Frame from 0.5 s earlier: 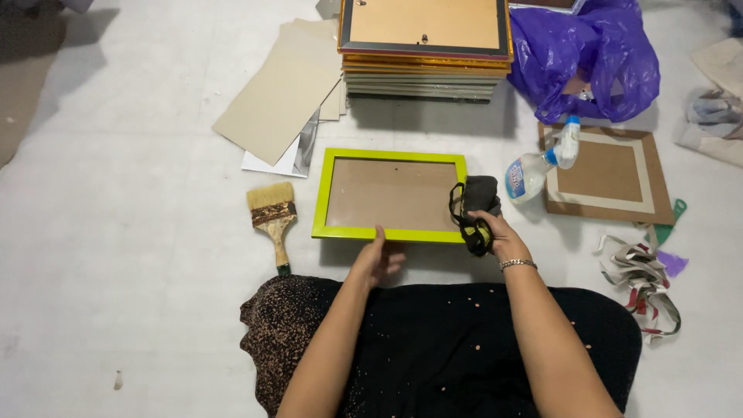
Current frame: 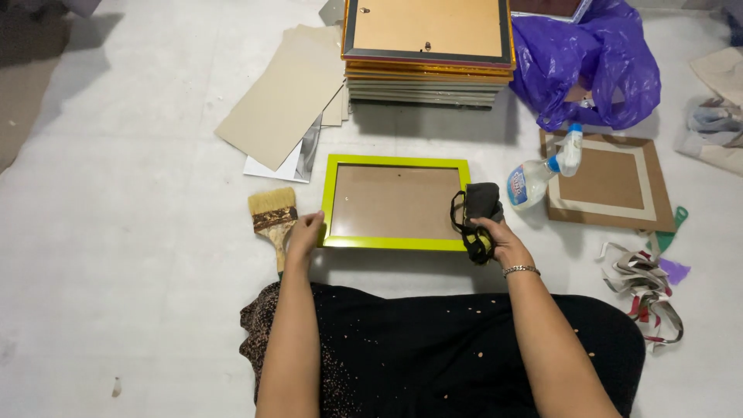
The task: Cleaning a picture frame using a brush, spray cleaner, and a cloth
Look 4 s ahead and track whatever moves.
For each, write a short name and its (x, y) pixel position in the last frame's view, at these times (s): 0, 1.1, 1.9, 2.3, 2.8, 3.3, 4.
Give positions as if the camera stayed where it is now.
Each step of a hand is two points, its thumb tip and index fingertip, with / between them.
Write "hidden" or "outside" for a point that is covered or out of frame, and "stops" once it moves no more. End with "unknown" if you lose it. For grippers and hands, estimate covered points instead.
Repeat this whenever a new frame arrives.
dark gray cloth: (479, 216) (440, 210) (432, 194) (395, 209) (356, 212) (406, 176) (367, 227)
left hand: (326, 212)/(320, 214) (338, 204)/(341, 200) (333, 202)/(341, 200) (334, 205)/(342, 202) (330, 203)/(343, 203) (342, 206)/(341, 207) (342, 205)/(345, 211)
right hand: (472, 221)/(490, 211) (435, 212)/(453, 200) (425, 194)/(434, 179) (402, 219)/(399, 198) (354, 222)/(356, 203) (408, 184)/(409, 165) (379, 242)/(366, 220)

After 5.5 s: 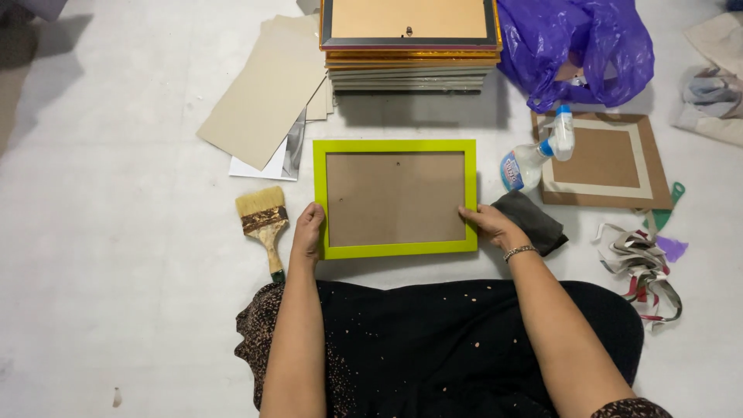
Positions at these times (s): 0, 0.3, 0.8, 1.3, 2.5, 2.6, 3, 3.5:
right hand: (457, 205)/(459, 207) (466, 189)/(469, 196) (463, 192)/(471, 203) (458, 190)/(467, 202) (454, 193)/(466, 204) (455, 193)/(466, 203) stops

